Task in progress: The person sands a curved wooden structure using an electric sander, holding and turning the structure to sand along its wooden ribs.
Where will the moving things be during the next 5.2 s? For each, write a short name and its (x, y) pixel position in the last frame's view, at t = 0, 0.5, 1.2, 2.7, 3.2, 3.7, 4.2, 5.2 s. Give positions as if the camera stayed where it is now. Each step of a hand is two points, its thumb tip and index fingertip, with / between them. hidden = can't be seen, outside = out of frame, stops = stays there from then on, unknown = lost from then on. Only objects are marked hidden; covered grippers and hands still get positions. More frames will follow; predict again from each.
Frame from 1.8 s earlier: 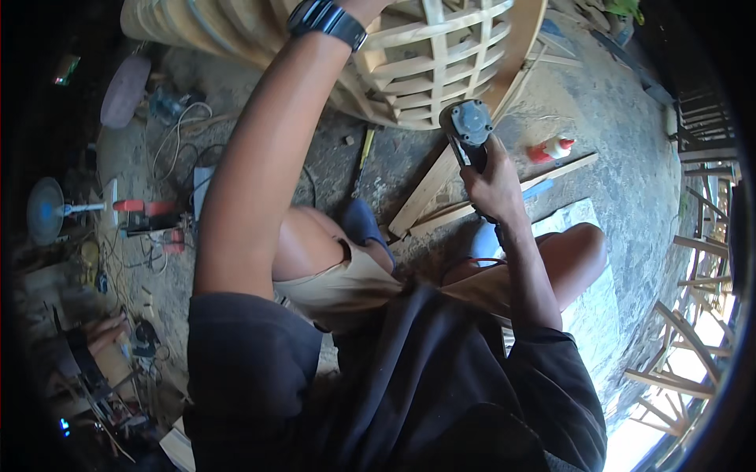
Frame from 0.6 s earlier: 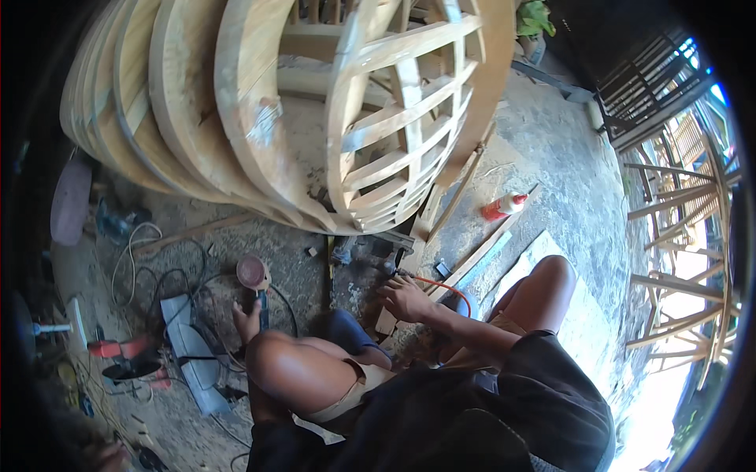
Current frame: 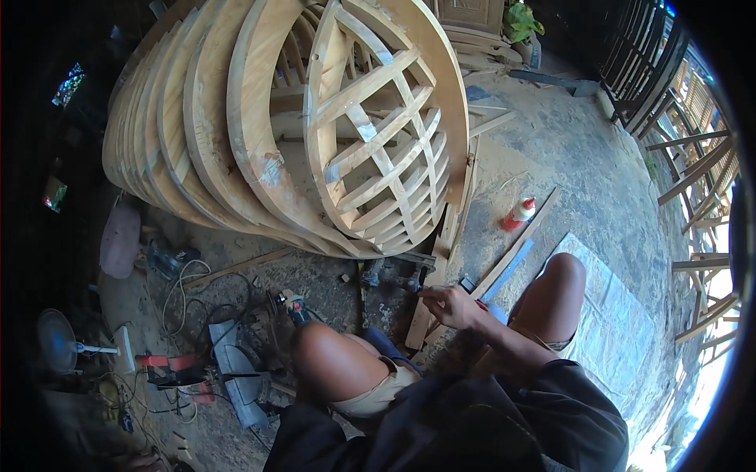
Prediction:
angle grinder with sanding disc: (294, 312) (197, 303) (465, 201) (362, 125) (382, 142) (358, 124) (311, 105) (313, 104)
left hand: (318, 341)/(309, 341) (253, 333)/(242, 319) (453, 288)/(436, 241) outside outside outside stops
right hand: (430, 303)/(422, 294) (368, 338)/(353, 279) (504, 196)/(475, 188) (307, 28)/(399, 50) (333, 39)/(422, 68) (318, 33)/(416, 53) (273, 38)/(386, 41) (269, 35)/(381, 38)

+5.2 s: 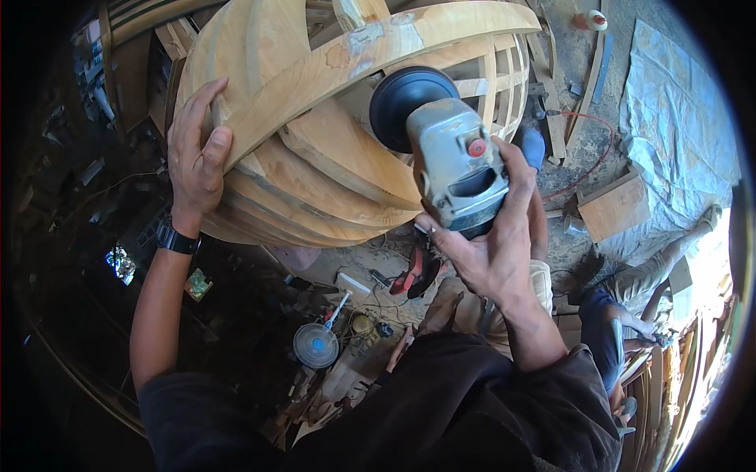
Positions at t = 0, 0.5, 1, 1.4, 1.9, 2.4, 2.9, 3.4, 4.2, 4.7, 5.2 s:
angle grinder with sanding disc: (455, 168) (494, 154) (472, 161) (500, 148) (448, 170) (505, 142) (536, 131) (520, 127) (523, 128) (499, 146) (489, 142)
right hand: (427, 222)/(500, 142) (460, 190)/(539, 132) (439, 213)/(517, 130) (467, 196)/(537, 125) (437, 219)/(500, 130) (479, 181)/(545, 121) (519, 157)/(565, 115) (505, 161)/(555, 110) (509, 165)/(555, 111) (479, 199)/(539, 120) (466, 198)/(530, 119)

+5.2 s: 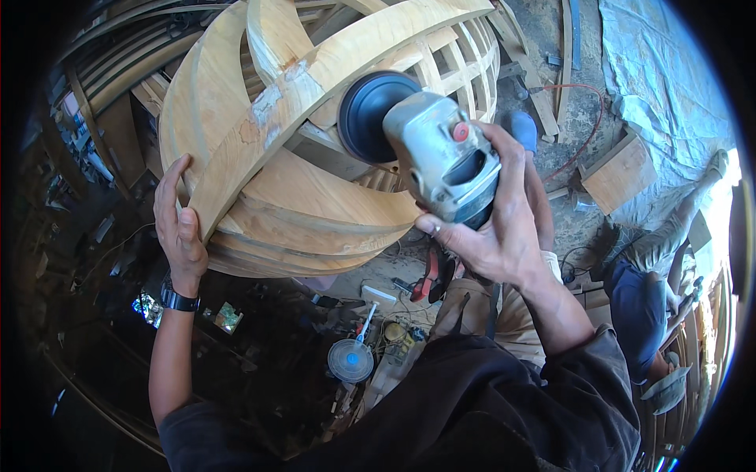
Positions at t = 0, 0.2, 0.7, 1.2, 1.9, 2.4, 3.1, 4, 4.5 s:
angle grinder with sanding disc: (439, 159) (490, 126) (491, 128) (481, 128) (489, 124) (460, 146) (474, 136) (401, 198) (445, 175)
right hand: (425, 224)/(482, 121) (469, 165)/(521, 101) (474, 170)/(525, 103) (470, 173)/(517, 105) (479, 157)/(522, 102) (451, 201)/(498, 116) (463, 182)/(509, 114) (393, 263)/(439, 164) (423, 227)/(486, 149)

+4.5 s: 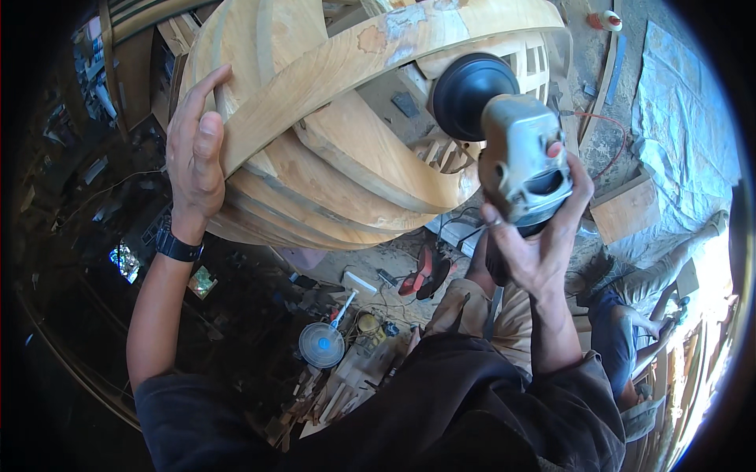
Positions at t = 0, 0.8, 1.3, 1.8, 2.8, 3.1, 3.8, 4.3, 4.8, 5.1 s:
angle grinder with sanding disc: (520, 163) (481, 171) (495, 168) (496, 168) (534, 150) (503, 155) (556, 143) (534, 152) (515, 154) (541, 142)
left hand: (210, 116)/(224, 71) (244, 179)/(225, 82) stops
right hand: (487, 210)/(561, 149) (453, 231)/(528, 151) (465, 226)/(541, 150) (466, 220)/(543, 150) (491, 200)/(564, 133) (476, 214)/(555, 136) (524, 178)/(579, 130) (505, 193)/(569, 135) (491, 208)/(555, 134) (512, 190)/(573, 129)

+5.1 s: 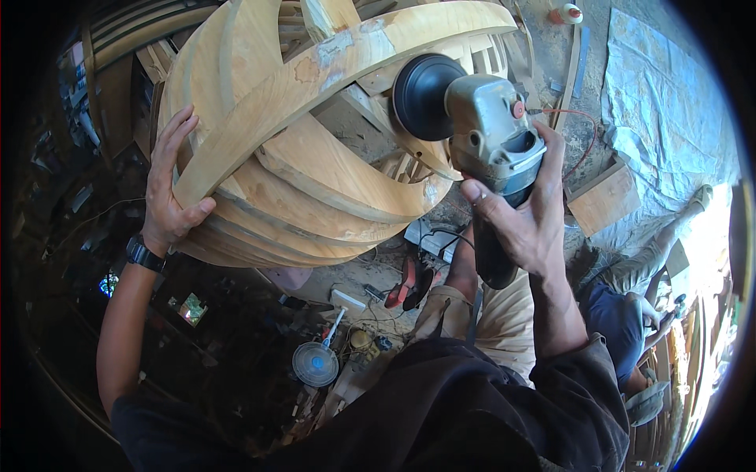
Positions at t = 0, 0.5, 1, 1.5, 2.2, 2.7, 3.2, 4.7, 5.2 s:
angle grinder with sanding disc: (489, 139) (452, 167) (444, 162) (496, 134) (500, 130) (513, 129) (527, 120) (511, 124) (510, 120)
right hand: (461, 190)/(523, 122) (434, 221)/(499, 134) (426, 222)/(492, 135) (473, 176)/(527, 119) (485, 164)/(532, 118) (504, 155)/(533, 120) (513, 139)/(540, 114) (498, 157)/(536, 117) (502, 151)/(536, 113)

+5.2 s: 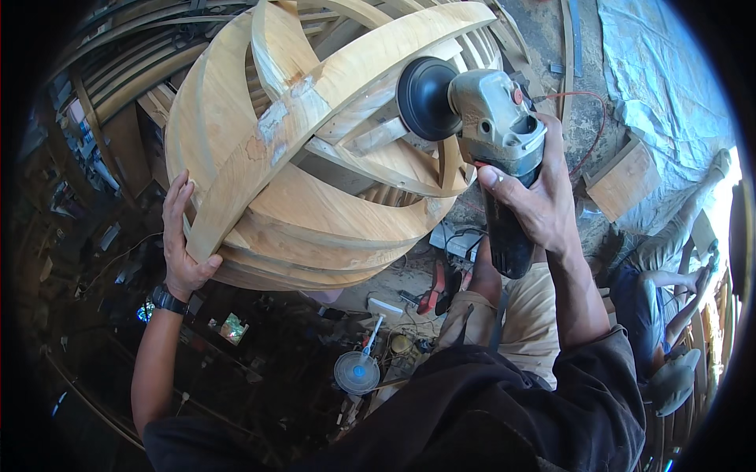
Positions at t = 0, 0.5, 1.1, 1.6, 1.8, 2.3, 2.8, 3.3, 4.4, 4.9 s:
angle grinder with sanding disc: (493, 132) (485, 142) (473, 169) (432, 202) (438, 194) (437, 200) (431, 201) (435, 197) (442, 198) (455, 198)
right hand: (485, 170)/(523, 116) (468, 191)/(514, 126) (447, 225)/(505, 152) (419, 262)/(475, 171) (422, 260)/(477, 171) (417, 261)/(475, 177) (418, 263)/(471, 173) (420, 258)/(476, 171) (423, 256)/(488, 170) (427, 255)/(494, 175)

